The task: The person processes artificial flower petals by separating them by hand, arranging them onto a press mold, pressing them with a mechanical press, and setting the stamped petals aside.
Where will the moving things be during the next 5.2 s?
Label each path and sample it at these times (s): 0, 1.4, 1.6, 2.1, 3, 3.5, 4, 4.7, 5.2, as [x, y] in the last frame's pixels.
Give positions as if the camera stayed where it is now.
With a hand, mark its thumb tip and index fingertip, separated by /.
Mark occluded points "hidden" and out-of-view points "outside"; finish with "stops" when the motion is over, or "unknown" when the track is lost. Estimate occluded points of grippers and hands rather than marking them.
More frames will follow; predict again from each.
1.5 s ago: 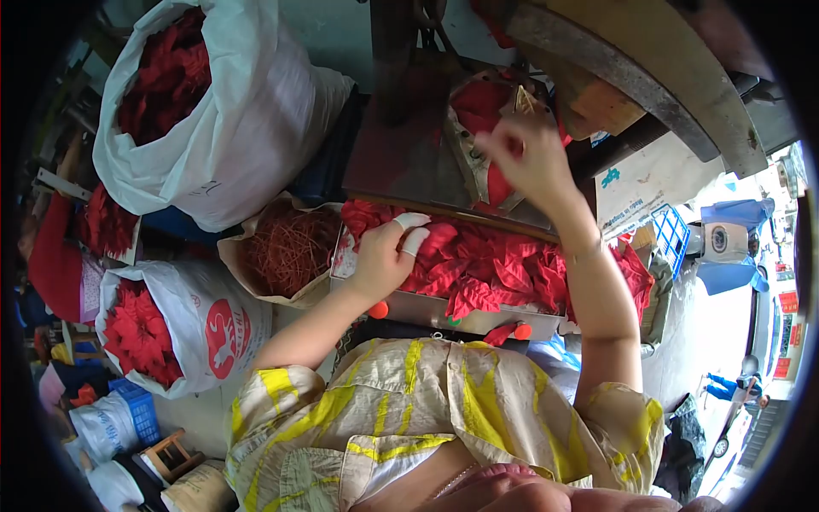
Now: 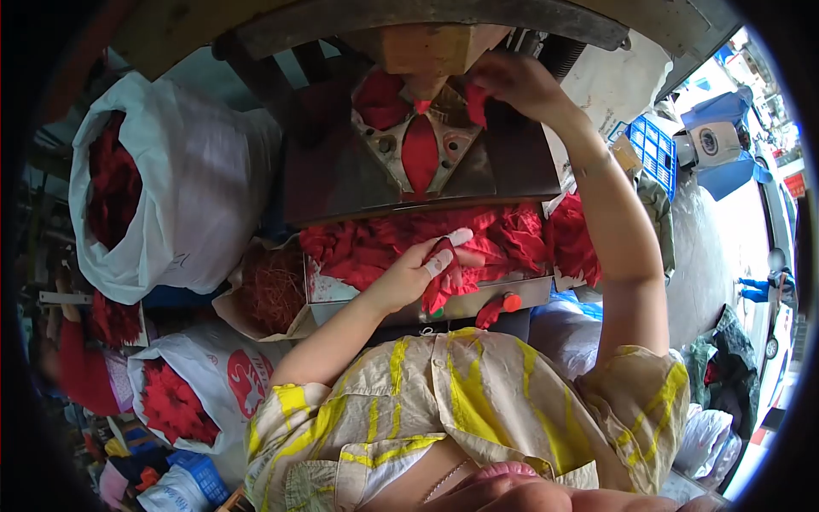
small stack of red fabric petals: [442, 260] [373, 111] [335, 99] [341, 249] [372, 294] [436, 261] [498, 234] [491, 237] [484, 246]
pressed red poinsettia flower: hidden hidden hidden [470, 147] [506, 244] [511, 243] [534, 245] [527, 241] [536, 225]
red fabric petal: [476, 104] [454, 94] [456, 91] hidden hidden hidden hidden hidden hidden
left hand: [451, 252]/[469, 237] [409, 103]/[409, 101] [354, 106]/[341, 103] [352, 244]/[352, 214] [378, 289]/[379, 270] [455, 255]/[457, 235] [509, 248]/[502, 226] [508, 244]/[497, 225] [502, 204]/[509, 208]
right hand: [478, 81]/[473, 73] [451, 111]/[442, 103] [431, 74]/[427, 68] [522, 151]/[516, 146] [508, 270]/[510, 266] [526, 259]/[526, 259] [547, 258]/[553, 248] [529, 255]/[537, 244] [524, 273]/[523, 263]

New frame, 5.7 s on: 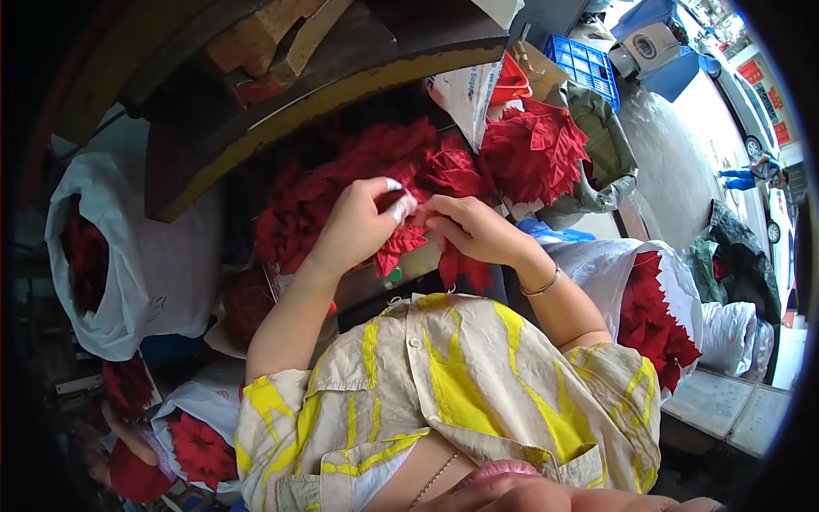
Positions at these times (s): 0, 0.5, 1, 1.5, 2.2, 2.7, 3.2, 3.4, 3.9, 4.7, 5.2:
small stack of red fabric petals: [389, 200] [362, 240] [342, 272] [426, 249] [312, 185] [311, 178] [310, 171] [300, 174] [311, 192] [311, 206] [334, 189]
pressed red poinsettia flower: [458, 253] [546, 127] [529, 140] [529, 140] [529, 140] hidden hidden hidden hidden hidden hidden
red fabric petal: hidden hidden hidden hidden [344, 185] [316, 126] stops
red fabric petal: hidden hidden hidden hidden [393, 168] [343, 84] [356, 63] hidden hidden hidden hidden
left hand: [412, 209]/[409, 206] [277, 288]/[271, 280] [356, 264]/[350, 256] [429, 249]/[426, 231] [331, 176]/[317, 170] [319, 133]/[278, 106] [312, 171]/[318, 150] [307, 164]/[311, 150] [314, 185]/[319, 160] [310, 199]/[322, 180] [346, 189]/[352, 163]
right hand: [452, 206]/[432, 196] [578, 97]/[575, 92] [457, 256]/[459, 241] [448, 249]/[449, 239] [415, 148]/[405, 140] [374, 77]/[369, 70] [295, 39]/[297, 32] [276, 51]/[280, 44] [272, 69]/[279, 59] [284, 96]/[296, 83] [348, 67]/[350, 58]

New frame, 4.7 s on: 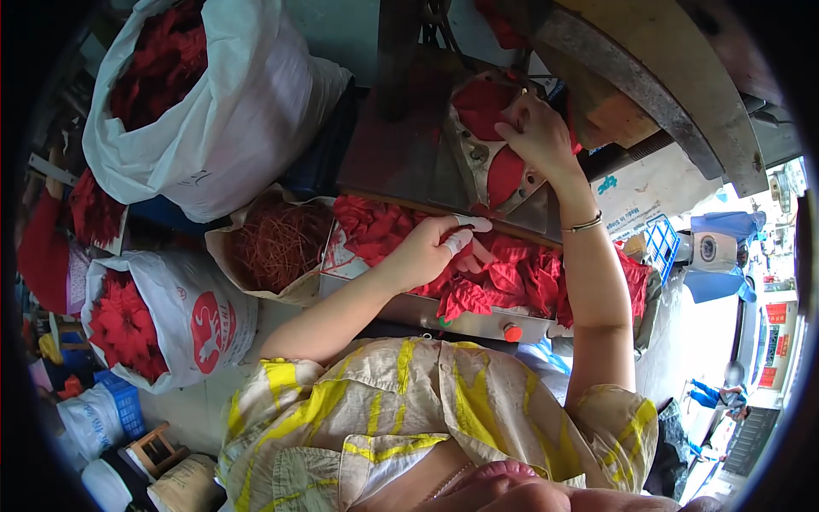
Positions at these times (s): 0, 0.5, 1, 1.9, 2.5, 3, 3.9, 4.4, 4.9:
small stack of red fabric petals: [463, 237] [491, 240] [493, 242] [531, 149] [460, 122] [398, 290] [399, 289] hidden hidden
pressed red poinsettia flower: hidden hidden hidden hidden hidden [559, 300] [533, 292] [546, 298] [551, 309]
red fabric petal: hidden [552, 166] [537, 135] hidden hidden hidden hidden hidden hidden
left hand: [471, 233]/[488, 223] [505, 250]/[520, 232] [511, 236]/[514, 232] [558, 165]/[553, 145] [482, 129]/[473, 111] [402, 285]/[415, 263] [410, 279]/[420, 262] [531, 285]/[533, 273] [538, 289]/[546, 288]
right hand: [504, 120]/[522, 120] [575, 157]/[578, 149] [548, 120]/[556, 115] [549, 146]/[544, 140] [582, 64]/[572, 50] [534, 315]/[535, 316] [523, 305]/[526, 306] [537, 319]/[541, 318] [559, 299]/[563, 297]

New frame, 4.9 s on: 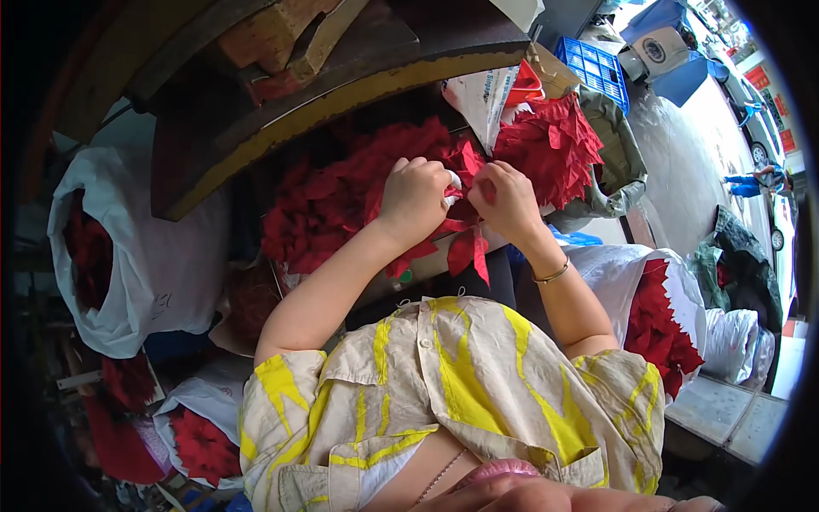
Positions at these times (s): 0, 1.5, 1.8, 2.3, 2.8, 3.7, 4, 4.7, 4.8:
small stack of red fabric petals: hidden hidden hidden hidden hidden [318, 177] [305, 117] [330, 200] [326, 197]
pressed red poinsettia flower: [463, 205] [497, 271] [585, 73] [541, 145] [532, 144] [532, 144] [532, 144] hidden hidden
red fabric petal: hidden hidden hidden hidden hidden [350, 181] [330, 129] stops
red fabric petal: hidden hidden hidden hidden hidden [412, 177] [403, 167] [383, 57] hidden
thin red plastic sprue: hidden [453, 235] [394, 194] hidden hidden hidden hidden hidden hidden
left hand: [443, 195]/[449, 189] [437, 221]/[446, 228] [381, 203]/[391, 201] [264, 314]/[252, 312] [379, 199]/[369, 177] [344, 164]/[330, 155] [333, 120]/[306, 104] [334, 196]/[342, 178] [332, 191]/[337, 175]
right hand: [476, 189]/[480, 183] [491, 218]/[489, 220] [595, 61]/[593, 60] [553, 144]/[560, 131] [575, 129]/[583, 118] [430, 153]/[427, 139] [437, 159]/[425, 149] [314, 38]/[323, 29] [309, 44]/[316, 35]

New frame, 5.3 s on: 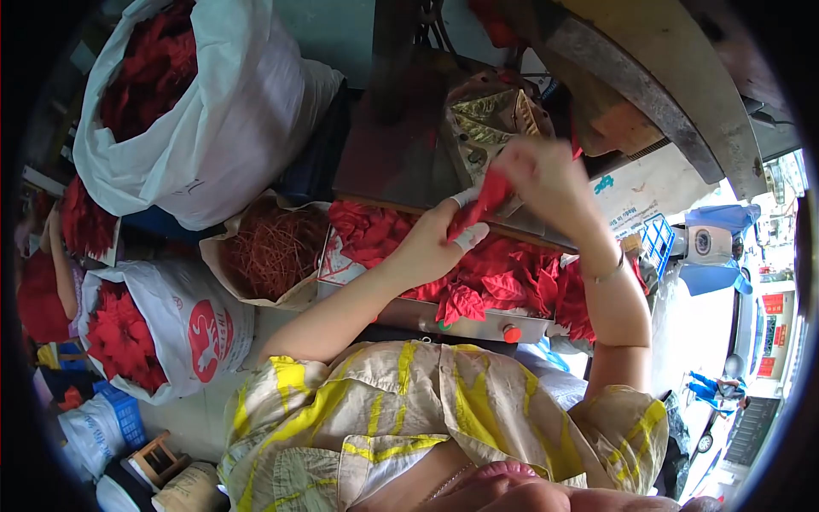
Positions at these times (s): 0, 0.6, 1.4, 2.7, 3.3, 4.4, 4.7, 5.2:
small stack of red fabric petals: [463, 224] [447, 213] [459, 220] [486, 228] [535, 159] [444, 110] [439, 175] [395, 286]
pressed red poinsettia flower: hidden hidden hidden hidden hidden hidden [559, 155] [519, 287]
red fabric petal: [489, 195] [481, 98] stops
red fabric petal: hidden [492, 181] [478, 123] [485, 125] stops
left hand: [479, 222]/[481, 199] [467, 216]/[471, 211] [475, 218]/[478, 215] [503, 232]/[501, 222] [564, 174]/[551, 154] [460, 113]/[454, 103] [453, 179]/[459, 153] [403, 288]/[408, 268]
right hand: [504, 160]/[511, 155] [476, 185]/[490, 172] [503, 134]/[504, 129] [524, 219]/[523, 212] [556, 137]/[548, 136] [557, 77]/[555, 68] [603, 133]/[596, 123] [511, 310]/[515, 312]

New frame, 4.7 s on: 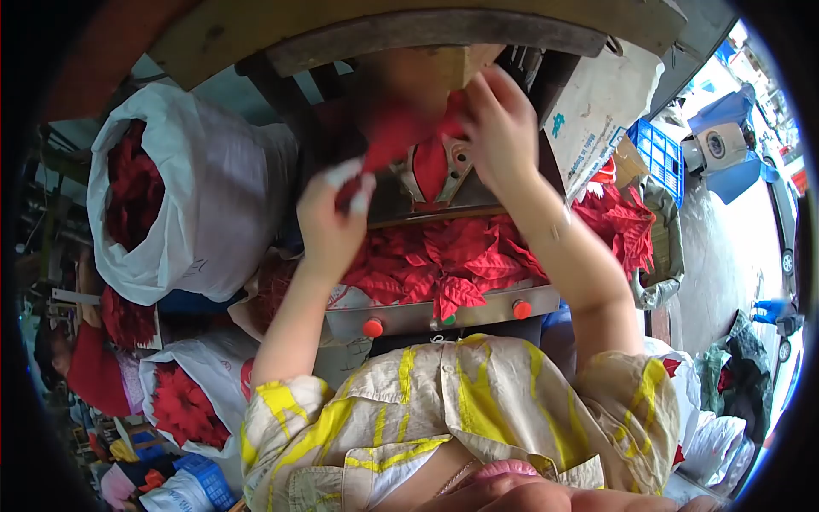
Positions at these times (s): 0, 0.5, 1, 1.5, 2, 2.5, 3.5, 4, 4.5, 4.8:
small stack of red fabric petals: [349, 192] [380, 297] [382, 295] [434, 288] [398, 266] [406, 261] [290, 304] [426, 267] [460, 233] [460, 229]
pressed red poinsettia flower: [416, 128] [499, 261] [508, 260] [512, 260] [473, 277] [497, 332] [604, 238] stops
left hand: [364, 190]/[358, 166] [387, 296]/[386, 277] [389, 294]/[384, 274] [451, 283]/[458, 269] [417, 250]/[423, 248] [429, 256]/[436, 258] [297, 297]/[292, 289] [426, 266]/[438, 246] [471, 234]/[468, 223] [475, 235]/[471, 227]
right hand: [468, 79]/[459, 74] [507, 286]/[510, 286] [505, 285]/[510, 286] [493, 285]/[486, 289] [495, 277]/[486, 292] [507, 287]/[498, 290] [606, 218]/[611, 214] [638, 214]/[648, 207] [513, 235]/[514, 228] [523, 207]/[525, 208]

